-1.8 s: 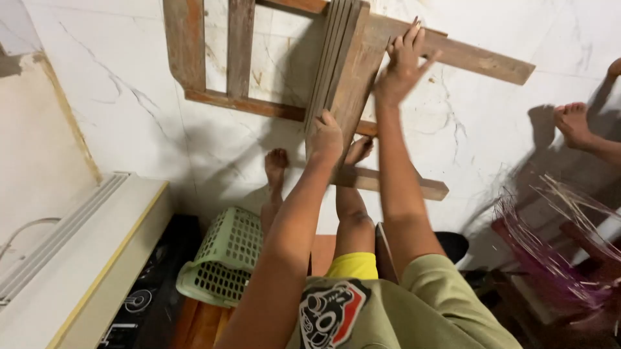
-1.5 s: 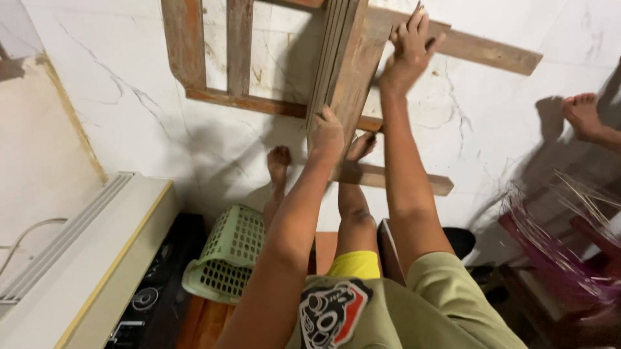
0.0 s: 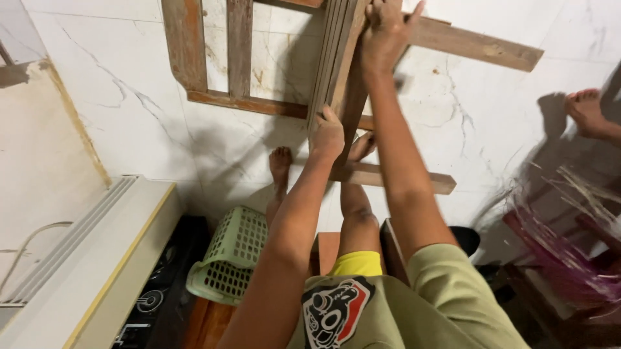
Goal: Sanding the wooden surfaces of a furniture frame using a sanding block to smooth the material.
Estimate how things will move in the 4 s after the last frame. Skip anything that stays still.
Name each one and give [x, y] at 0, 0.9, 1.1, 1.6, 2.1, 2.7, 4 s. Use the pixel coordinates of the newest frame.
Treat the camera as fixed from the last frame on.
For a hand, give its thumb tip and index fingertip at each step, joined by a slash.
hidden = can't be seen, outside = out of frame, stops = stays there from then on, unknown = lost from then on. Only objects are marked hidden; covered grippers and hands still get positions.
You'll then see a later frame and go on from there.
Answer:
small sanding block (sandpaper): hidden [419, 15] [390, 13] [407, 15] [427, 28] [408, 26] hidden
right hand: [380, 29]/[377, 17] [402, 44]/[399, 22] [378, 38]/[387, 18] [379, 49]/[388, 23] [392, 49]/[407, 26] [397, 78]/[382, 24] [440, 77]/[456, 42]

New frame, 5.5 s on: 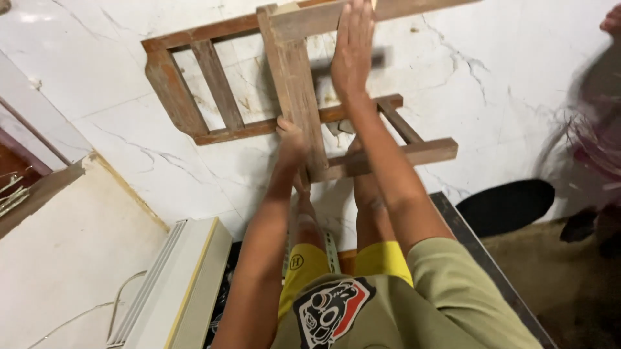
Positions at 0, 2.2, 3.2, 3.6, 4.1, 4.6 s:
left hand: [293, 124]/[279, 119] [296, 130]/[279, 112] [301, 123]/[281, 114] [305, 128]/[283, 113] [312, 132]/[286, 113] [299, 126]/[280, 114]
right hand: [360, 44]/[346, 7] [421, 27]/outside [316, 36]/[297, 7] [316, 32]/[318, 18] [368, 48]/[365, 6] [378, 49]/[362, 6]

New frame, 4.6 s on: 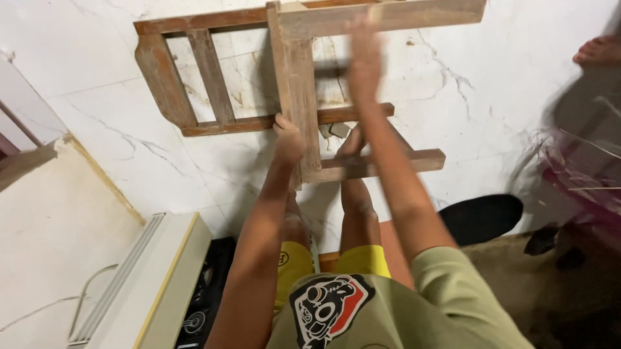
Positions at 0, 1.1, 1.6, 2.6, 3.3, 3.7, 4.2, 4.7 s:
small sanding block (sandpaper): [374, 15] [480, 21] [323, 4] hidden hidden [329, 30] [305, 50] [298, 90]
left hand: [296, 130]/[279, 116] [293, 133]/[287, 126] [288, 130]/[279, 116] [304, 144]/[285, 119] [302, 158]/[287, 137] [304, 179]/[296, 167] stops
right hand: [380, 64]/[369, 22] [457, 26]/[474, 9] [331, 55]/[317, 14] [315, 53]/[288, 18] [292, 51]/[283, 40] [316, 33]/[340, 21] [299, 51]/[300, 57] [303, 89]/[296, 80]

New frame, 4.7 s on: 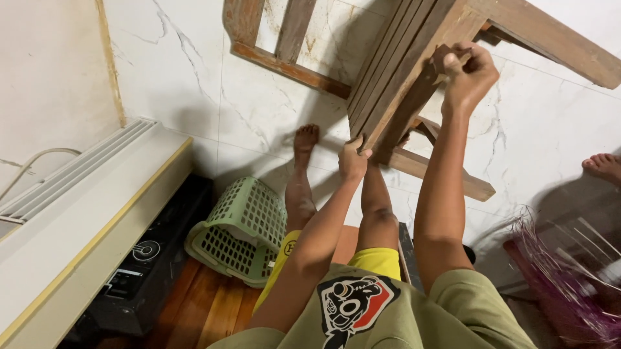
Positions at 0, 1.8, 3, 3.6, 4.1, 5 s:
left hand: [368, 153]/[360, 135] [361, 155]/[359, 135] [360, 155]/[360, 136] [361, 153]/[356, 135] [361, 150]/[356, 136] [354, 156]/[356, 140]

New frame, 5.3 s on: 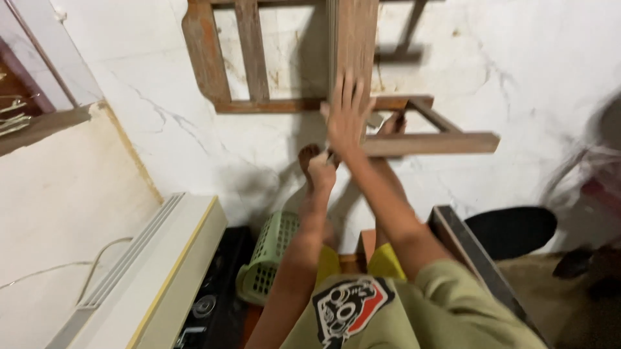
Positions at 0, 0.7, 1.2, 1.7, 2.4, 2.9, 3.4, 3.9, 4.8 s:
small sanding block (sandpaper): [347, 92] [351, 55] [348, 91] [351, 100] [350, 136] [352, 112] [351, 102] [352, 94] [350, 113]
left hand: [334, 155]/[334, 155] [336, 159]/[332, 149] [336, 158]/[333, 148] [339, 157]/[333, 147] [337, 156]/[331, 148] [325, 162]/[324, 158] [308, 174]/[307, 167] [300, 183]/[299, 175] [326, 161]/[334, 157]
right hand: [323, 106]/[339, 74] [322, 66]/[342, 37] [325, 97]/[348, 70] [331, 118]/[354, 90] [338, 129]/[356, 121] [339, 106]/[349, 106] [340, 99]/[353, 96] [344, 84]/[358, 85] [342, 109]/[342, 117]

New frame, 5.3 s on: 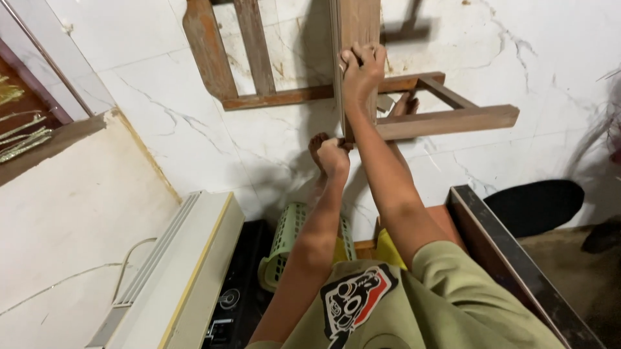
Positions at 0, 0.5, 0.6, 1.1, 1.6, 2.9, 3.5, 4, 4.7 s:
small sanding block (sandpaper): [358, 56] [359, 86] [361, 53] outside hidden hidden [360, 39] [357, 87] [356, 87]
left hand: [341, 147]/[348, 148] [338, 145]/[346, 149] [339, 146]/[346, 150] [345, 152]/[346, 153] [347, 149]/[345, 152] [344, 152]/[341, 149] [345, 151]/[341, 148] [339, 151]/[332, 152] [337, 148]/[332, 153]
right hand: [346, 48]/[354, 46] [350, 75]/[362, 76] [355, 45]/[361, 45] outside unknown

